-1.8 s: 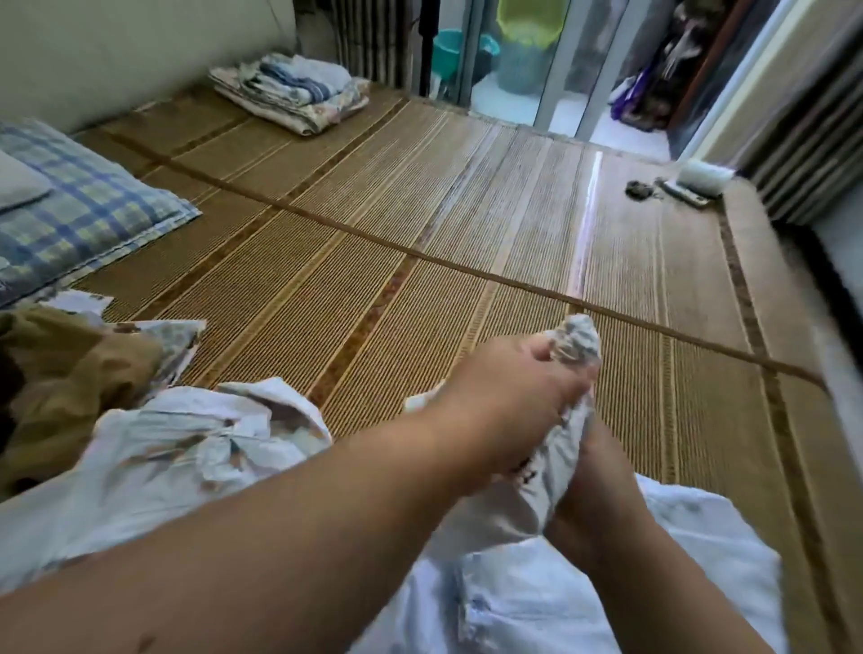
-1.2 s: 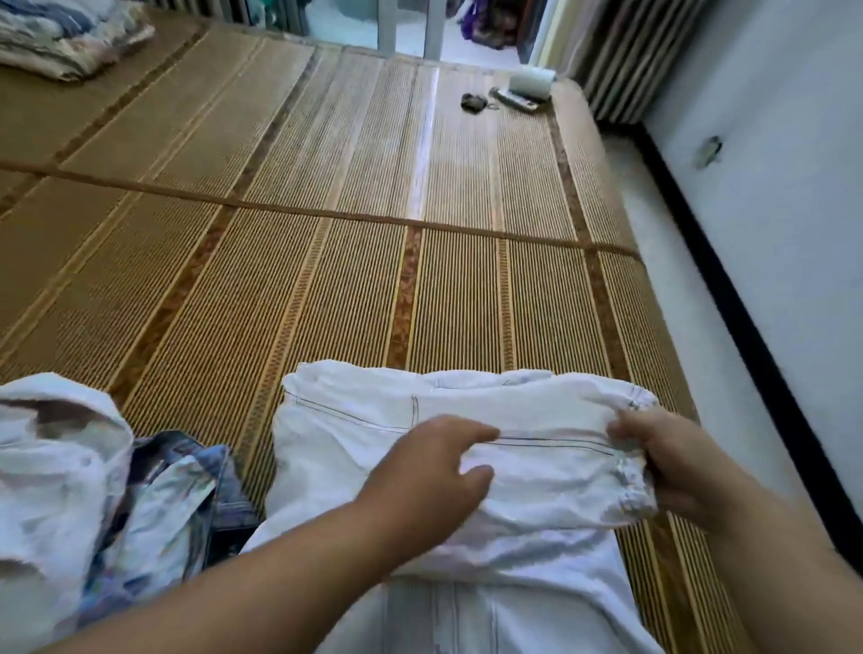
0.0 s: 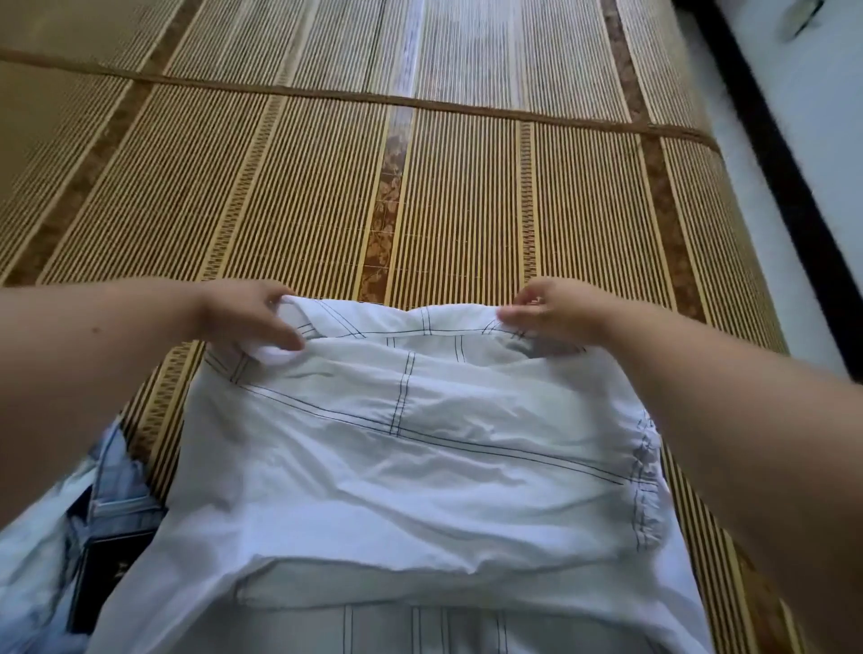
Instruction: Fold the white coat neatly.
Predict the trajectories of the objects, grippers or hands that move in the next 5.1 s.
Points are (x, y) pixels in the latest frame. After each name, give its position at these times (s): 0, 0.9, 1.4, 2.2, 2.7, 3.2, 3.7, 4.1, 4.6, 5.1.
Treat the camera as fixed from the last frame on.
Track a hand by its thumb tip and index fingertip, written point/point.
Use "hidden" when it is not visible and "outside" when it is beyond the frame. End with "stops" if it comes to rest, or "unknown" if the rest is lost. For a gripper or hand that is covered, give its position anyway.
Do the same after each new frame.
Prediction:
white coat with dark stitching: (425, 472) (510, 286) (498, 373) (499, 364) (487, 372) (609, 448) (620, 507) (709, 555) outside (777, 434)
left hand: (305, 360)/(292, 319) (332, 79)/(301, 73) (319, 450)/(344, 424) (421, 418)/(428, 305) (380, 407)/(351, 322) outside/(517, 581) (394, 450)/(484, 480) (415, 505)/(463, 537) (447, 448)/(462, 459) (537, 412)/(483, 269)
right hand: (489, 322)/(513, 316) (706, 152)/(696, 146) (623, 484)/(602, 424) (495, 392)/(555, 310) (467, 460)/(427, 400) (614, 551)/(581, 508) outside/(517, 604) outside outside/(819, 432) (761, 404)/(832, 335)

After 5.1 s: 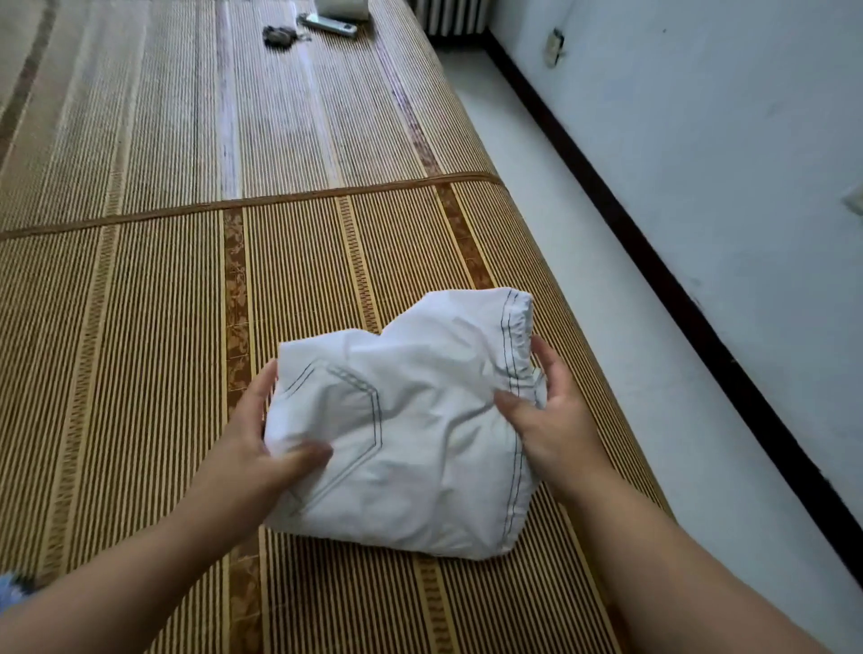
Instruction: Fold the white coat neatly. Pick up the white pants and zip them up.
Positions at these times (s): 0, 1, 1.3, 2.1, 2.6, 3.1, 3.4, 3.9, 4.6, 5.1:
white coat with dark stitching: (407, 432) (412, 434) (414, 451) (343, 354) (318, 254) (314, 262) (323, 270) stops
left hand: (339, 449)/(288, 357) (402, 438)/(365, 366) (354, 478)/(266, 452) (282, 347)/(243, 318) (311, 290)/(275, 249) (304, 341)/(275, 288) (320, 445)/(287, 361) unknown
right hand: (489, 390)/(521, 331) (394, 393)/(414, 332) (428, 385)/(456, 365) (387, 301)/(395, 289) (332, 292)/(353, 245) (351, 356)/(368, 302) (342, 440)/(367, 358) unknown

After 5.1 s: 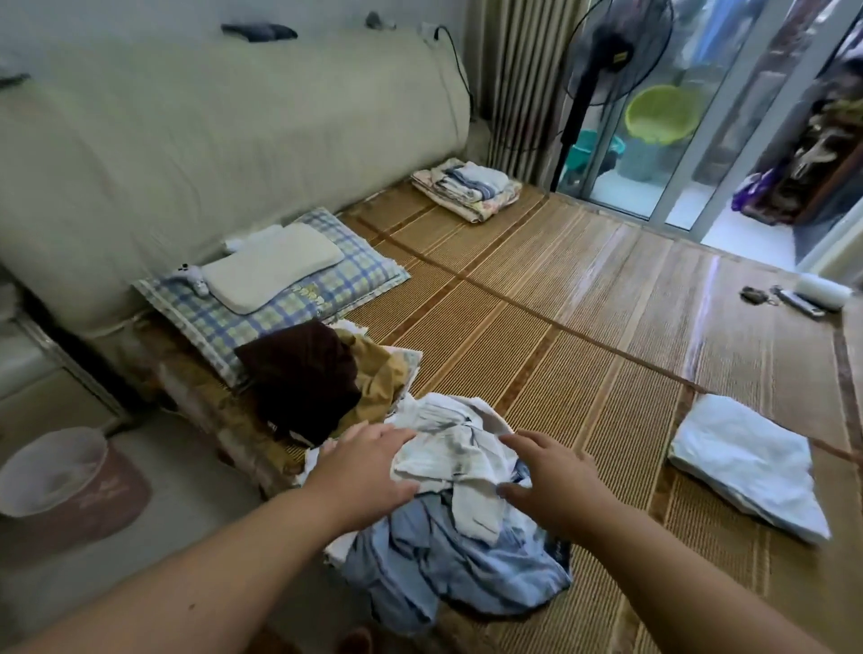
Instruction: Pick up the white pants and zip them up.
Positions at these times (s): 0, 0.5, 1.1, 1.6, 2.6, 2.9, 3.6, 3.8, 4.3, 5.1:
white pants: (438, 452) (438, 452) (442, 454) (479, 391) (557, 368) (602, 408) (491, 322) (489, 321) (523, 330) outside
left hand: (419, 475)/(413, 420) (422, 479)/(424, 448) (426, 440)/(422, 443) (524, 394)/(524, 399) (549, 261)/(563, 133) (612, 192)/(593, 196) (581, 45)/(591, 35) (545, 20)/(547, 11) (478, 62)/(493, 30) outside
right hand: (489, 479)/(494, 424) (472, 494)/(493, 464) (492, 449)/(501, 470) (515, 298)/(519, 336) (698, 145)/(656, 132) (774, 181)/(741, 176) (596, 373)/(652, 351) (616, 342)/(697, 341) (809, 203)/(766, 221) outside

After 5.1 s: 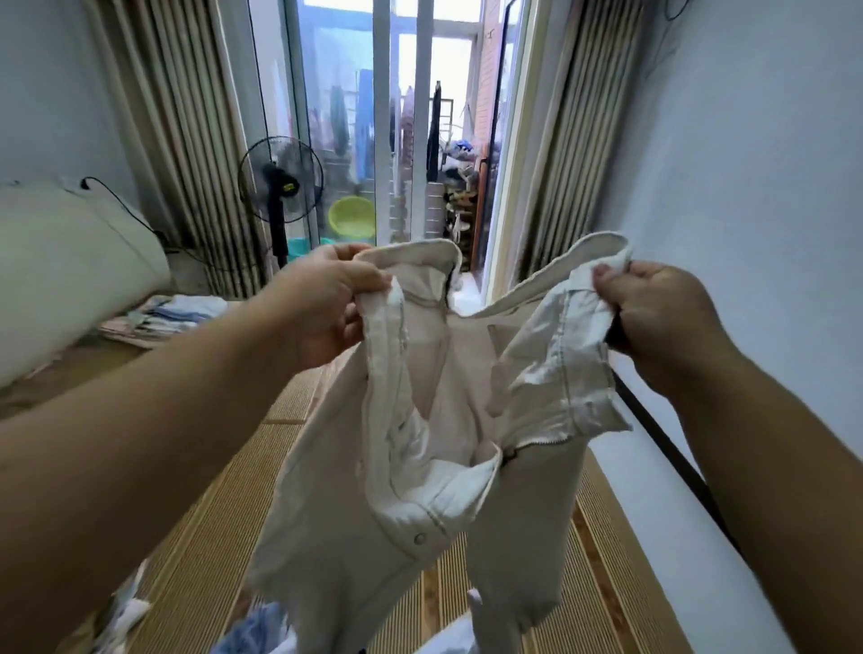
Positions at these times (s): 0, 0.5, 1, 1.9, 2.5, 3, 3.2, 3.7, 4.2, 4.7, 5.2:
white pants: (445, 465) (533, 577) (498, 629) (498, 605) (494, 623) (494, 626) (493, 627) (498, 623) (501, 623) stops
left hand: (392, 288)/(390, 266) (459, 502)/(465, 476) (445, 529)/(433, 507) (483, 549)/(480, 547) (476, 623)/(464, 586) (482, 633)/(486, 624) (482, 643)/(486, 619) (495, 623)/(489, 613) (501, 621)/(498, 616) (504, 618)/(504, 624) (502, 602)/(499, 611)
right hand: (591, 269)/(577, 283) (599, 489)/(596, 500) (541, 559)/(542, 541) (534, 529)/(534, 529) (484, 580)/(493, 582) (484, 632)/(495, 629) (490, 621)/(493, 638) (503, 618)/(503, 630) (508, 615)/(512, 631) (501, 632)/(505, 616) (513, 651)/(519, 645)

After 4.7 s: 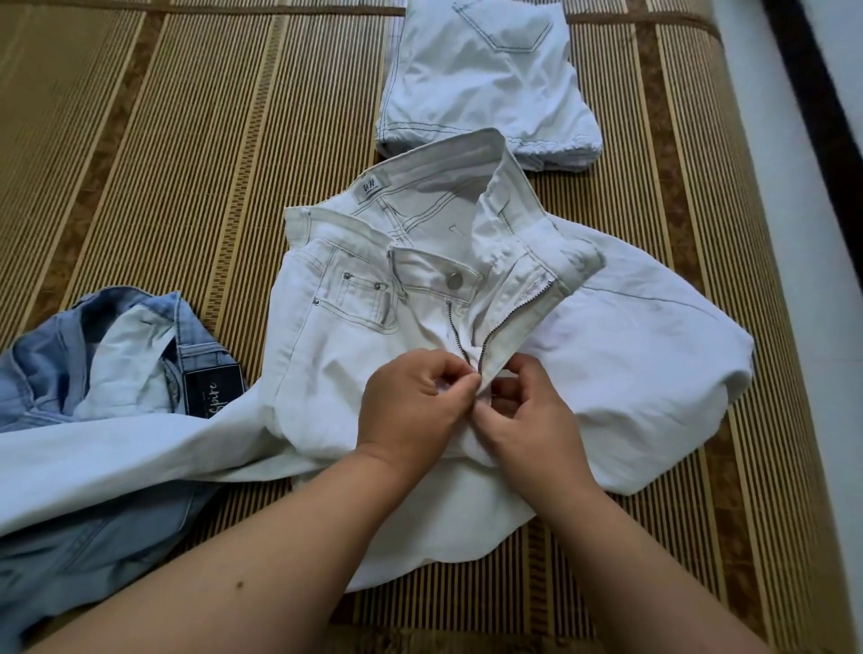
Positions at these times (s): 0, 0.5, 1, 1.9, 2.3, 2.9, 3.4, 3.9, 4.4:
white pants: (472, 378) (482, 383) (476, 389) (469, 395) (466, 396) (449, 409) stops
left hand: (476, 376)/(476, 383) (477, 347)/(468, 362) (468, 342)/(462, 352) (465, 346)/(473, 331) (447, 314)/(437, 323) (438, 339)/(426, 358) (449, 335)/(442, 360) (451, 331)/(438, 365) (440, 332)/(460, 342)
right hand: (468, 393)/(482, 368) (487, 421)/(500, 416) (460, 400)/(498, 354) (466, 381)/(480, 368) (489, 347)/(494, 337) (450, 363)/(433, 349) (446, 342)/(440, 347) (457, 348)/(443, 331) (463, 333)/(442, 285)

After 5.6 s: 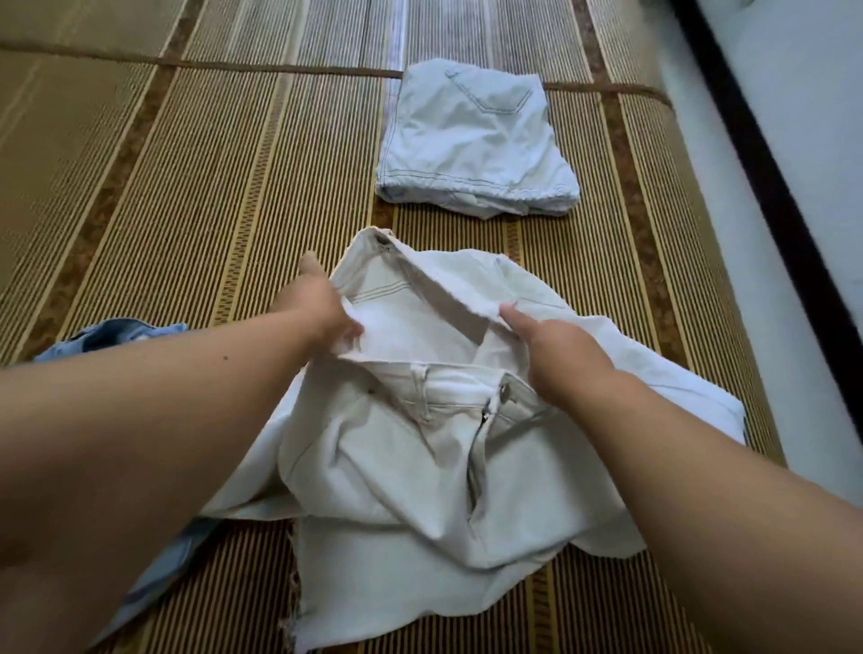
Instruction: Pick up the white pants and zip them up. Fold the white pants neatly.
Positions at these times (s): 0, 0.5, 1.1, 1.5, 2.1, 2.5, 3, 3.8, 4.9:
white pants: (452, 458) (482, 423) hidden hidden hidden hidden hidden hidden hidden
left hand: (364, 327)/(318, 273) (260, 170)/(278, 169) unknown
right hand: (529, 350)/(500, 307) (764, 245)/(792, 255) unknown

